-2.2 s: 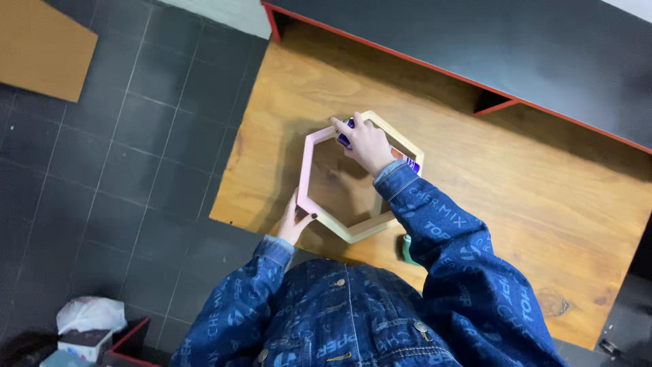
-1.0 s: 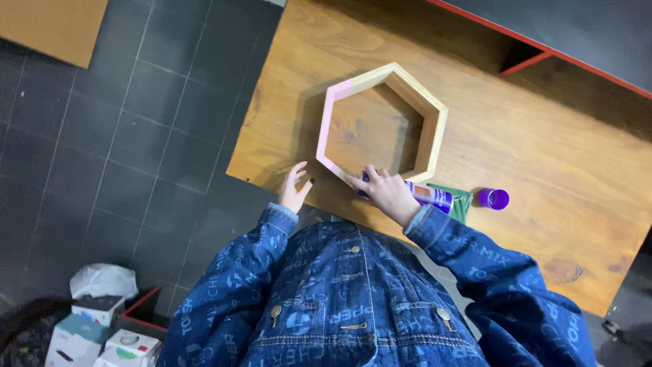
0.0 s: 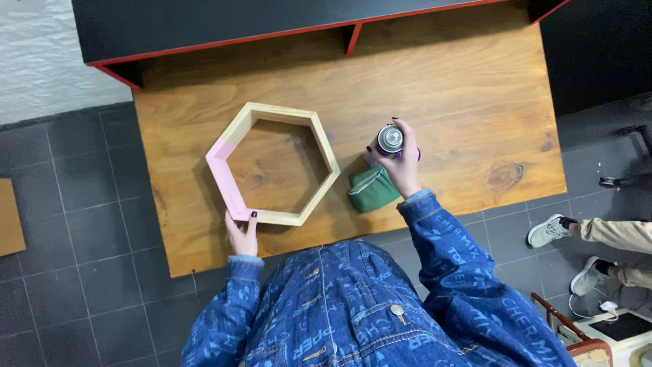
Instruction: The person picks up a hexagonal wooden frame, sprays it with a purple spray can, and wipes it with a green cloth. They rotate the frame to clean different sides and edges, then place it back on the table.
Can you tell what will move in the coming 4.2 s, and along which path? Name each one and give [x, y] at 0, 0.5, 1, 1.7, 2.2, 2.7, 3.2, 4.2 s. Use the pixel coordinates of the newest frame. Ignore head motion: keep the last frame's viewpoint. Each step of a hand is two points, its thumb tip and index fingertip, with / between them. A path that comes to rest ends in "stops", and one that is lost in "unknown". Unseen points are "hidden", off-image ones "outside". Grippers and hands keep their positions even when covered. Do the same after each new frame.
folded green cloth: [372, 189] [372, 189] [372, 189] [367, 185] [351, 186] [327, 187] [324, 187] [315, 138]
right hand: [373, 148]/[396, 118] [373, 143]/[399, 118] [374, 156]/[409, 125] [369, 209]/[359, 181] [369, 205]/[346, 183] [342, 202]/[319, 189] [340, 205]/[315, 188] [331, 159]/[316, 134]

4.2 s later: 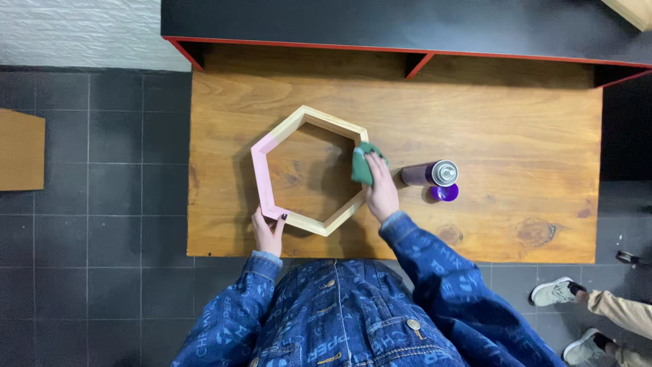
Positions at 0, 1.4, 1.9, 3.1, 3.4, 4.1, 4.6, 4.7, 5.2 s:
hexagonal wooden frame with pink corner: [314, 171] [316, 178] [321, 170] [314, 171] [317, 169] [318, 167] [304, 165] [307, 167] [303, 190]
folded green cloth: [367, 163] [295, 130] [268, 210] [359, 229] [397, 224] [391, 227] stops
left hand: [285, 214]/[262, 204] [285, 216]/[261, 204] [283, 232]/[271, 221] [273, 230]/[268, 218] [326, 237]/[318, 215] [334, 233]/[317, 218] [276, 195]/[268, 182] [253, 189]/[254, 182] [215, 182]/[239, 180]
right hand: [371, 183]/[362, 155] [309, 148]/[283, 129] [286, 219]/[258, 215] [375, 238]/[346, 232] [404, 238]/[386, 217] [387, 232]/[386, 214] [380, 226]/[377, 207] [376, 218]/[379, 196] [352, 189]/[358, 172]

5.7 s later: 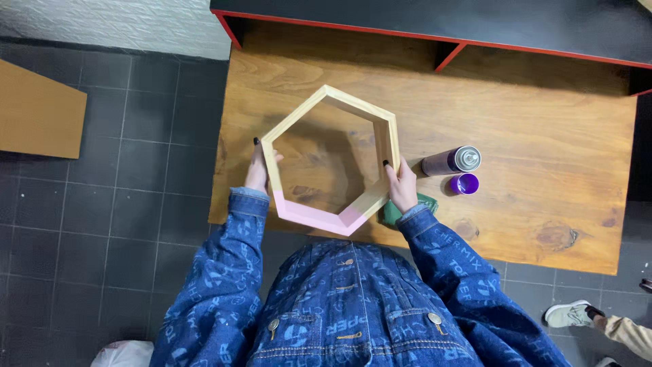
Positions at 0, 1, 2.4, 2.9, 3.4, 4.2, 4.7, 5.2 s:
folded green cloth: [406, 211] [406, 211] [419, 202] [395, 152] [397, 198] [376, 129] [359, 121] [389, 178]
left hand: [258, 138]/[267, 145] [290, 185]/[276, 161] stops
right hand: [387, 164]/[392, 150] [381, 176]/[386, 166] [417, 219]/[409, 196] [391, 172]/[382, 145] [396, 215]/[384, 191] [365, 147]/[358, 123] [353, 140]/[342, 116] [387, 197]/[376, 173]

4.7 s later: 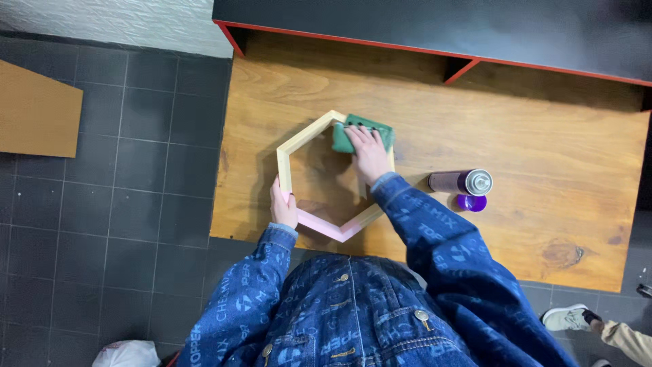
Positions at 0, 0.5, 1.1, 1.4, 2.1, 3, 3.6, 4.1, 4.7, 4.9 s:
folded green cloth: [363, 136] [393, 196] [378, 228] [392, 223] [336, 239] [325, 231] [288, 187] [288, 200] [345, 123] [318, 134]
left hand: [290, 194]/[277, 174] [289, 193]/[275, 173] [286, 194]/[273, 175] [287, 193]/[273, 174] [274, 195]/[277, 184] [275, 208]/[278, 194] [306, 231]/[283, 205] [307, 231]/[281, 205] [302, 224]/[281, 205] [302, 224]/[282, 204]
right hand: [356, 154]/[345, 129] [390, 215]/[380, 189] [377, 243]/[365, 221] [388, 240]/[377, 216] [336, 250]/[321, 234] [330, 243]/[310, 238] [294, 201]/[278, 200] [295, 217]/[276, 216] [345, 135]/[329, 120] [318, 145]/[304, 137]

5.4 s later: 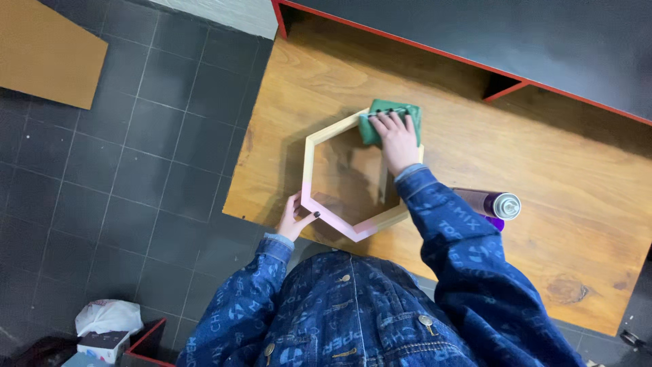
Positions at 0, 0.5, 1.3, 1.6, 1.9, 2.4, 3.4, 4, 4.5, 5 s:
hexagonal wooden frame with pink corner: [362, 174] [361, 171] [362, 163] [359, 163] [356, 164] [352, 169] [360, 153] [370, 157] [372, 174] [382, 183]
folded green cloth: [390, 122] [424, 181] [401, 237] [438, 242] [438, 247] [441, 257] stops
left hand: [321, 214]/[304, 192] [321, 211]/[304, 191] [312, 196]/[304, 184] [308, 194]/[301, 183] [306, 191]/[298, 182] [311, 173]/[295, 160] [302, 163]/[296, 135] [319, 180]/[313, 161] [325, 197]/[320, 182] [345, 210]/[327, 178]
right hand: [385, 134]/[369, 120] [413, 202]/[402, 175] [397, 250]/[378, 230] [427, 253]/[417, 227] [406, 250]/[416, 224] [403, 182]/[414, 169] [406, 175]/[420, 159] [403, 174]/[419, 165] [408, 182]/[422, 172] [418, 241]/[426, 225]

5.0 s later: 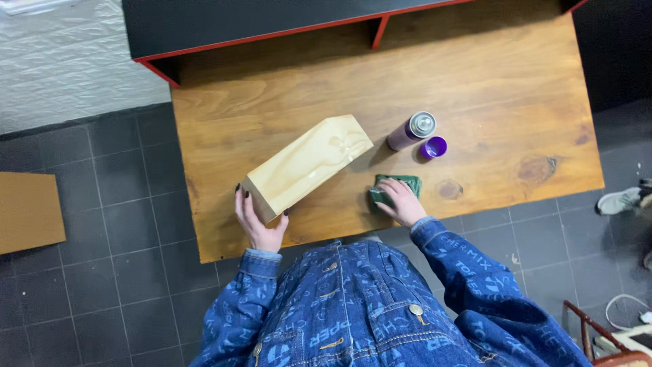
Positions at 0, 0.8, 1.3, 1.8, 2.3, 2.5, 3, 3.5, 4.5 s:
folded green cloth: [395, 192] [391, 194] [386, 196] [374, 207] [383, 210] [383, 213] [324, 231] [284, 180] [242, 185]
left hand: [283, 209]/[246, 191] [283, 211]/[239, 184] [324, 227]/[328, 222] [363, 195]/[368, 186] [362, 186]/[372, 182] [366, 184]/[372, 179] [317, 179]/[328, 163] [287, 208]/[238, 160] [281, 204]/[238, 173]
right hand: [377, 202]/[376, 185] [386, 208]/[390, 180] [380, 196]/[384, 179] [372, 200]/[376, 181] [381, 207]/[393, 180] [385, 208]/[412, 167] [349, 213]/[321, 193] [321, 174]/[298, 142] [282, 193]/[249, 160]

